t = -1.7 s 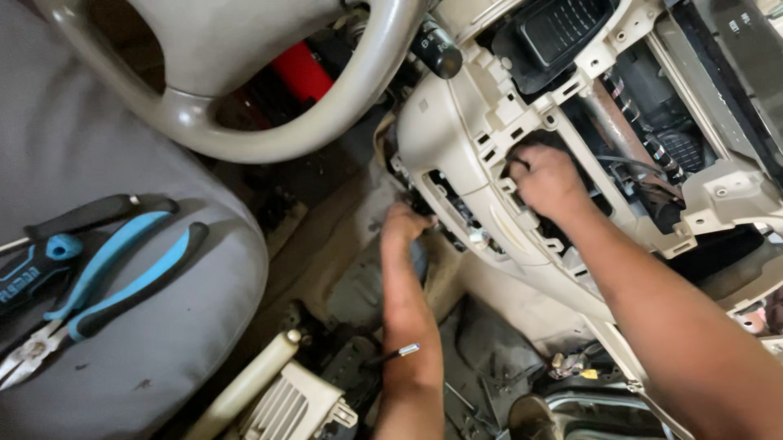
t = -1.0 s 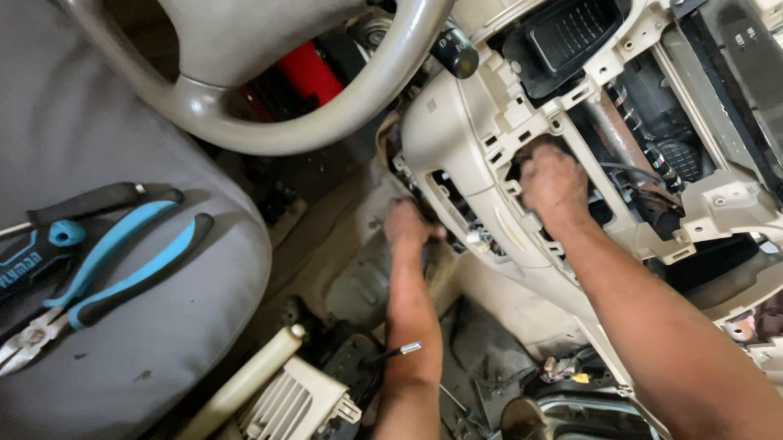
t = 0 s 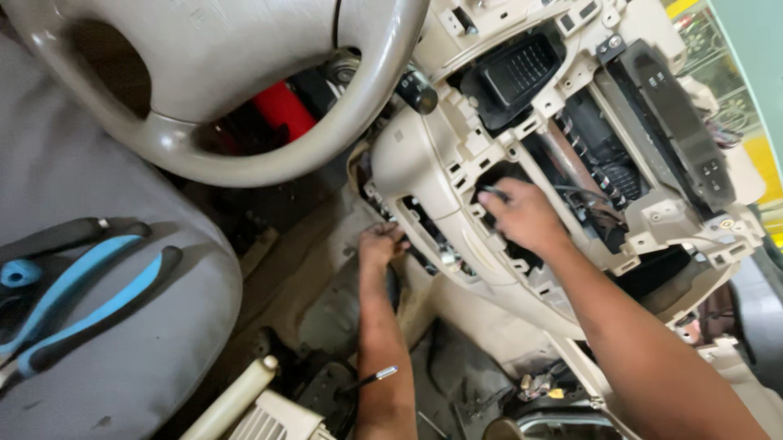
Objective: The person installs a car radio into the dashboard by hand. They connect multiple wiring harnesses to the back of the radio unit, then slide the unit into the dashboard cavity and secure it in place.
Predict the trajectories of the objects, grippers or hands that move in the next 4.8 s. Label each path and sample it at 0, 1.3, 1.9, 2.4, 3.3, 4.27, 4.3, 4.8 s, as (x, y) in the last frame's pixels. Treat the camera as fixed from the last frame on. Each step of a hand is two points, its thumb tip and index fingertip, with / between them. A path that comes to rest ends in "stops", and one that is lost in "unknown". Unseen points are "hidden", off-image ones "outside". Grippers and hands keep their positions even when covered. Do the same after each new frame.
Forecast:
gray control cable with black end bracket: (497, 193) (516, 194) (511, 199) (525, 208) (513, 202) (510, 199) (509, 200) (496, 198)
left hand: (403, 218)/(398, 213) (407, 224)/(415, 218) (380, 210)/(413, 206) (380, 202)/(397, 212) (417, 210)/(403, 215) (431, 217)/(431, 206) (431, 218)/(434, 206) (425, 219)/(428, 211)
right hand: (485, 199)/(492, 202) (519, 202)/(536, 211) (506, 237)/(511, 231) (536, 223)/(548, 229) (525, 224)/(531, 220) (531, 229)/(528, 225) (530, 231)/(527, 227) (515, 236)/(487, 205)

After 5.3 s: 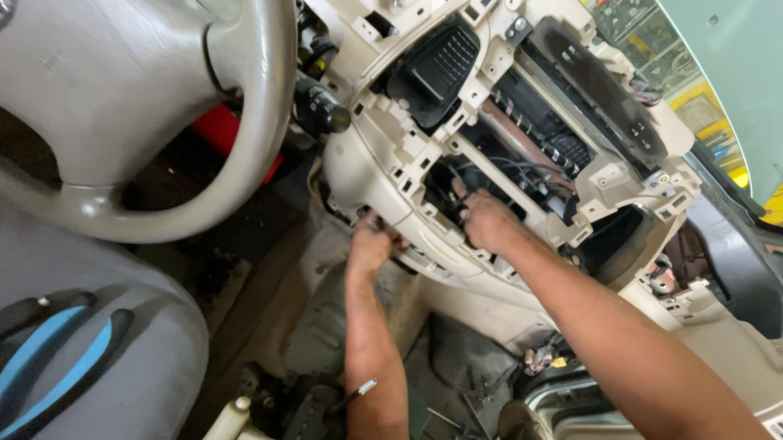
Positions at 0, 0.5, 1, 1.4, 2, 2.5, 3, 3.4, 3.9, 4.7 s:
gray control cable with black end bracket: (453, 180) (478, 190) (470, 197) (453, 189) (458, 190) (468, 196) (465, 198) (465, 198) (484, 204) (496, 182)
left hand: (400, 222)/(403, 208) (399, 222)/(400, 209) (402, 218)/(403, 212) (400, 213)/(399, 203) (405, 210)/(404, 196) (394, 216)/(408, 204) (364, 211)/(411, 186) (358, 214)/(407, 190) (361, 210)/(415, 186) (371, 206)/(417, 195)
right hand: (467, 214)/(456, 180) (492, 223)/(488, 212) (496, 206)/(496, 209) (456, 217)/(456, 195) (488, 214)/(474, 203) (480, 211)/(488, 198) (500, 172)/(497, 175) (459, 160)/(490, 112) (467, 137)/(456, 163) (524, 192)/(525, 178)

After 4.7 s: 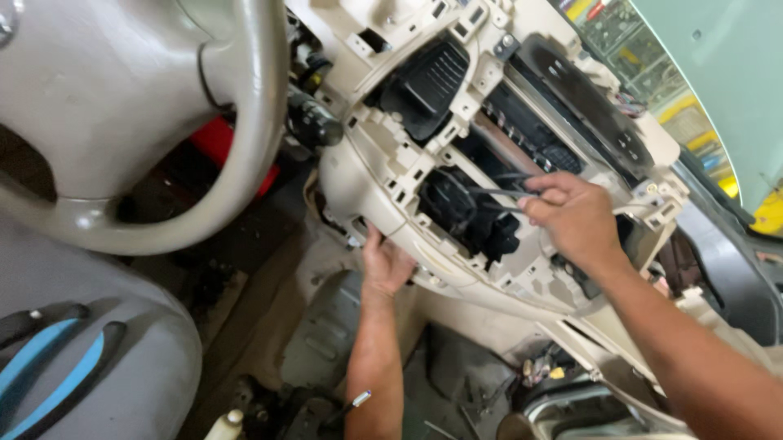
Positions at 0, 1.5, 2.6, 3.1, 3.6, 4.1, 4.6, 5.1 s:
gray control cable with black end bracket: (489, 192) (477, 290) stops
gray control cable with white round pulley: hidden hidden (350, 234) (410, 217) (476, 200) (471, 199) (475, 194) (466, 201)
left hand: (367, 216)/(413, 205) (337, 222)/(372, 217) (395, 225)/(395, 208) (372, 216)/(384, 216) (381, 227)/(390, 232) (405, 233)/(403, 235) (400, 244)/(390, 224) (382, 228)/(383, 220)
right hand: (517, 201)/(518, 187) (492, 190)/(473, 182) (435, 178)/(435, 182) (481, 126)/(480, 121) (486, 175)/(478, 175) (488, 155)/(491, 150) (496, 136)/(500, 134) (477, 144)/(482, 144)

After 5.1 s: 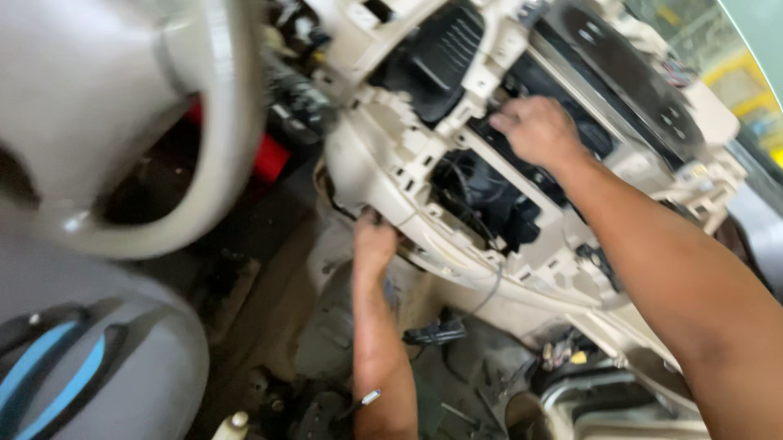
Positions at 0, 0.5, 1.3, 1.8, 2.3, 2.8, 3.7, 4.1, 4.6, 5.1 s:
gray control cable with white round pulley: (483, 183) (473, 196) (475, 185) (494, 168) (480, 189) (511, 197) (533, 275) (428, 228) (433, 219) (439, 264)
left hand: (393, 213)/(395, 204) (404, 227)/(419, 226) (393, 226)/(423, 210) (398, 221)/(413, 210) (425, 229)/(427, 229) (507, 209)/(492, 192) (608, 418)/(621, 385) (481, 281)/(446, 233) (453, 225)/(453, 201) (474, 292)/(445, 240)
right hand: (496, 120)/(501, 120) (484, 155)/(479, 157) (526, 108)/(538, 107) (579, 163)/(577, 159) (551, 193)/(536, 191) (568, 188)/(532, 194) (554, 148)/(541, 137) (557, 194)/(547, 187) (518, 192)/(519, 207) (506, 178)/(485, 165)

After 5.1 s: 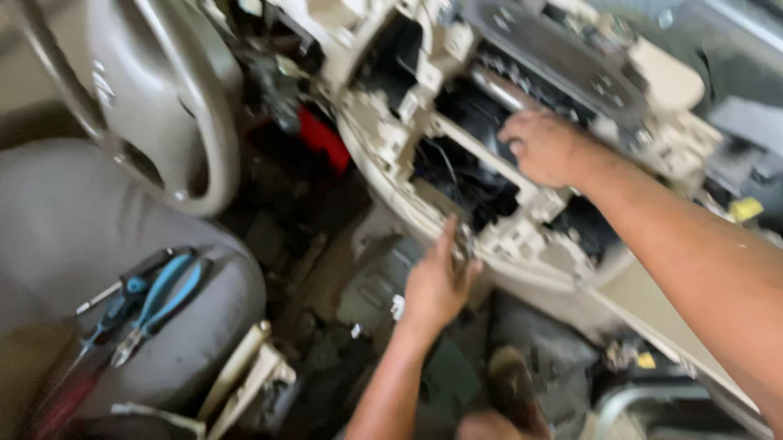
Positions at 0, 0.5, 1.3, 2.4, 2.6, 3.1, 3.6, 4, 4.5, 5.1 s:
gray control cable with white round pulley: (447, 238) (446, 243) (413, 218) (425, 177) (412, 160) (401, 153) (399, 158) (399, 162) (390, 149) (450, 137)
left hand: (477, 265)/(448, 216) (461, 272)/(442, 219) (398, 262)/(387, 235) (421, 209)/(426, 186) (443, 162)/(442, 138) (443, 147)/(440, 138) (470, 153)/(456, 154) (459, 149)/(451, 136) (445, 157)/(427, 137) (473, 178)/(462, 158)
right hand: (518, 157)/(499, 145) (511, 117)/(519, 97) (462, 119)/(477, 128) (459, 89)/(462, 109) (465, 106)/(454, 100) (459, 119)/(449, 116) (449, 113)/(468, 131) (504, 107)/(512, 99) (515, 122)/(521, 105) (486, 130)/(496, 129)

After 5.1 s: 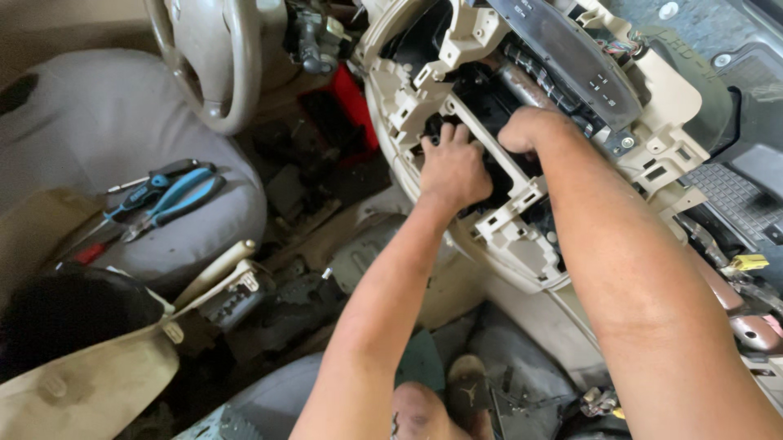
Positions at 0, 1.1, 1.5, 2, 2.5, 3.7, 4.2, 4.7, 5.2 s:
gray control cable with white round pulley: (471, 137) (516, 157) (515, 146) (496, 140) (501, 143) (491, 164) (495, 153) (506, 149) (511, 140)
left hand: (480, 177)/(474, 157) (500, 183)/(478, 142) (473, 157)/(477, 144) (480, 153)/(480, 138) (488, 159)/(469, 140) (472, 174)/(472, 123) (462, 168)/(464, 147) (461, 165)/(461, 158) (491, 188)/(475, 133)
right hand: (510, 141)/(523, 144) (520, 138)/(518, 151) (532, 127)/(530, 138) (496, 118)/(495, 130) (531, 121)/(530, 124) (505, 156)/(508, 163) (512, 158)/(509, 154) (533, 124)/(547, 121) (538, 135)/(544, 134)

